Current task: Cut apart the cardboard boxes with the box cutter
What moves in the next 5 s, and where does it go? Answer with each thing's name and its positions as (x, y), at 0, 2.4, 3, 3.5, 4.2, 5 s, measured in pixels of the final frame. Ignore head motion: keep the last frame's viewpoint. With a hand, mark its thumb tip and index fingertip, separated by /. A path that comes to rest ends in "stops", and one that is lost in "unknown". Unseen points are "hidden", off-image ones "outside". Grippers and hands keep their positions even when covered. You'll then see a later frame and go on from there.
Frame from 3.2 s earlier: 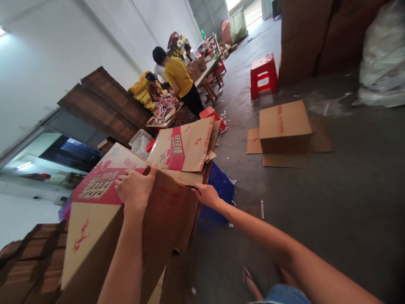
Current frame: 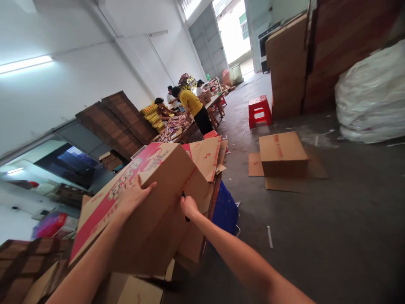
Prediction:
cardboard box with pink print: (142, 207) (126, 214) (164, 171) (163, 167) (153, 173) (161, 170)
black box cutter: (185, 206) (202, 180) (205, 159) (209, 168) (182, 182) (191, 181)
left hand: (155, 181)/(138, 175) (144, 187)/(131, 182) (172, 154)/(157, 149) (171, 156)/(159, 150) (167, 159)/(152, 155) (154, 154)/(144, 161)
right hand: (182, 198)/(180, 207) (196, 184)/(197, 180) (202, 161)/(202, 161) (205, 170)/(207, 171) (185, 181)/(184, 182) (193, 179)/(192, 183)

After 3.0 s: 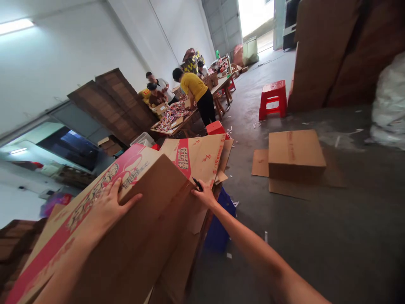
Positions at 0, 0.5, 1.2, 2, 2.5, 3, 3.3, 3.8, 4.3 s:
cardboard box with pink print: (120, 228) (124, 213) (101, 234) (122, 217) (56, 280) outside (63, 272) (83, 271) (63, 267)
black box cutter: (198, 185) (202, 201) (160, 224) (171, 229) outside outside outside (35, 260) (105, 272)
left hand: (138, 194)/(120, 179) (141, 192)/(125, 177) (127, 206)/(107, 192) (106, 196)/(94, 202) outside unknown
right hand: (192, 190)/(194, 187) (196, 205)/(198, 206) (165, 224)/(164, 223) (174, 228)/(173, 232) outside outside outside/(5, 286) (28, 263)/(37, 253) (101, 242)/(107, 252)

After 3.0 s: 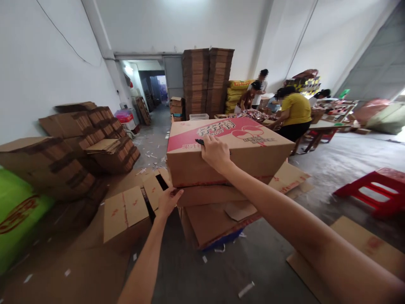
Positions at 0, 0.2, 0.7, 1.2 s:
cardboard box with pink print: (221, 156) (219, 159) (219, 168) (241, 157)
black box cutter: (202, 143) (200, 141) (206, 139) (241, 181)
right hand: (203, 145)/(204, 143) (202, 142)/(203, 140) (208, 138)/(207, 136) (252, 163)/(246, 172)

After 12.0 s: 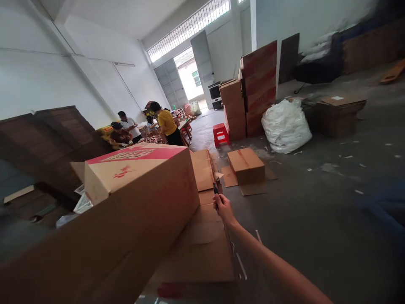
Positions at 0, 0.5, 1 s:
cardboard box with pink print: hidden (156, 213) (174, 196)

